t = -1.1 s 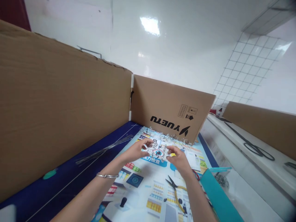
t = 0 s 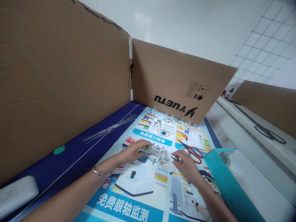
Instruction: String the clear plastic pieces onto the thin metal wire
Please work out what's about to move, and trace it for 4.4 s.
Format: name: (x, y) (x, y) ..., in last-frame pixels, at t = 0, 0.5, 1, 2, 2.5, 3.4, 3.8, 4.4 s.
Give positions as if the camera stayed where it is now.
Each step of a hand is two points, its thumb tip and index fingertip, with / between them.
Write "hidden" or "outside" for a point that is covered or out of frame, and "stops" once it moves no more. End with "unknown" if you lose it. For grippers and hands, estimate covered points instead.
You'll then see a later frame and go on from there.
thin metal wire: hidden hidden hidden hidden hidden hidden (169, 153) (162, 153)
left hand: (146, 153)/(152, 145) (145, 153)/(152, 145) (143, 155)/(153, 145) (155, 152)/(156, 156) (155, 157)/(156, 161) (148, 150)/(151, 147) (145, 154)/(148, 148) (146, 152)/(148, 150)
right hand: (175, 162)/(171, 157) (175, 174)/(170, 177) (169, 163)/(167, 162) (161, 155)/(159, 150) (162, 159)/(157, 158) (172, 150)/(171, 152) (170, 153)/(171, 156) (168, 154)/(168, 156)

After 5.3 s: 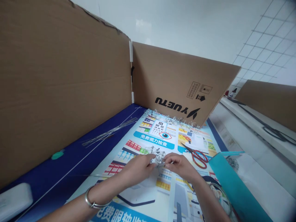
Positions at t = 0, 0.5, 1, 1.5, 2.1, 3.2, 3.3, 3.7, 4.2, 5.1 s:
left hand: (155, 164)/(157, 162) (158, 163)/(159, 159) (157, 161)/(157, 164) (157, 163)/(157, 168) (150, 166)/(158, 168) (148, 166)/(156, 167) (148, 167)/(156, 168) (148, 166)/(156, 168) (150, 169)/(156, 168) (152, 168)/(157, 168)
right hand: (166, 166)/(166, 167) (166, 167)/(166, 168) (167, 165)/(166, 166) (168, 161)/(164, 163) (164, 164)/(162, 167) (162, 164)/(157, 167) (162, 163)/(157, 166) (163, 163)/(158, 167) (163, 165)/(159, 169) (166, 165)/(163, 171)

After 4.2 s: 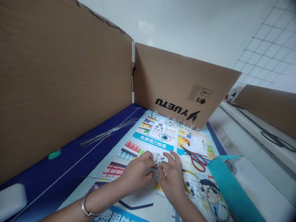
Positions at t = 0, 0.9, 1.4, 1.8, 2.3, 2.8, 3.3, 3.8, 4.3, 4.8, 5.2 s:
cluster of clear plastic pieces: (157, 163) (159, 164) (159, 164) (160, 165) (161, 165) (161, 166) (159, 165) (158, 164) (156, 166) (157, 167) (157, 169)
left hand: (149, 171)/(155, 171) (151, 170)/(156, 171) (152, 174)/(159, 169) (150, 174)/(159, 168) (156, 168)/(160, 166) (156, 165)/(159, 165) (157, 164)/(157, 166) (156, 163)/(158, 164) (152, 164)/(158, 165) (153, 166)/(157, 168) (152, 166)/(157, 165)
right hand: (163, 167)/(158, 171) (165, 167)/(162, 174) (165, 167)/(162, 171) (167, 164)/(164, 168) (167, 161)/(163, 162) (166, 161)/(163, 162) (165, 162)/(163, 164) (164, 161)/(161, 166) (164, 162)/(160, 168) (163, 167)/(159, 169) (162, 168)/(159, 166)

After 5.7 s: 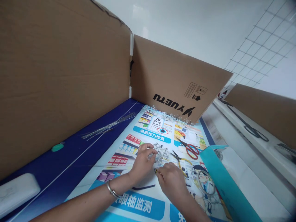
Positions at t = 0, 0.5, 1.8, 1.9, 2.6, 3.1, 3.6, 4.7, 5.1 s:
left hand: (154, 154)/(158, 153) (153, 155)/(158, 154) (153, 157)/(158, 155) (153, 156)/(158, 155) (156, 155)/(159, 157) (156, 155)/(159, 156) (156, 155)/(158, 155) (155, 157)/(159, 158) (156, 159)/(160, 160)
right hand: (160, 172)/(160, 174) (160, 172)/(159, 175) (162, 161)/(160, 162) (162, 160)/(160, 162) (162, 163)/(158, 166) (161, 166)/(157, 168) (166, 160)/(162, 160) stops

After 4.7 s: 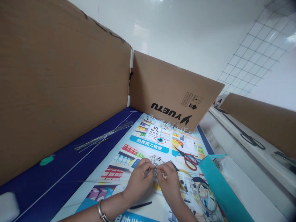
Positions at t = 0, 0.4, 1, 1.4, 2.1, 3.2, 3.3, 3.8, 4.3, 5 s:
left hand: (151, 170)/(156, 171) (153, 172)/(157, 173) (154, 173)/(160, 175) (151, 176)/(157, 178) (150, 173)/(156, 172) (152, 171)/(155, 174) (152, 170)/(154, 173) (151, 168)/(153, 173) (150, 168)/(152, 173) (144, 168)/(153, 170)
right hand: (161, 170)/(157, 171) (162, 171)/(158, 173) (163, 173)/(159, 173) (161, 174)/(158, 176) (159, 179)/(156, 182) (159, 189)/(156, 193) (159, 189)/(156, 194) (162, 176)/(159, 178) (157, 172)/(155, 176) (156, 173)/(154, 176)

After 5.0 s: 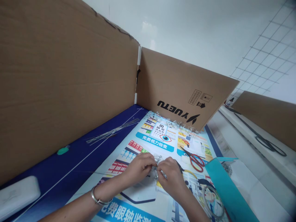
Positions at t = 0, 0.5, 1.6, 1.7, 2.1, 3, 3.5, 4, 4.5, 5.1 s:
thin metal wire: (111, 174) (108, 174) (102, 175) stops
left hand: (149, 165)/(157, 168) (153, 164)/(156, 168) (153, 164)/(156, 168) (152, 165)/(155, 168) (153, 164)/(155, 167) (155, 164)/(155, 167) (154, 165)/(155, 167) (155, 165)/(155, 168) stops

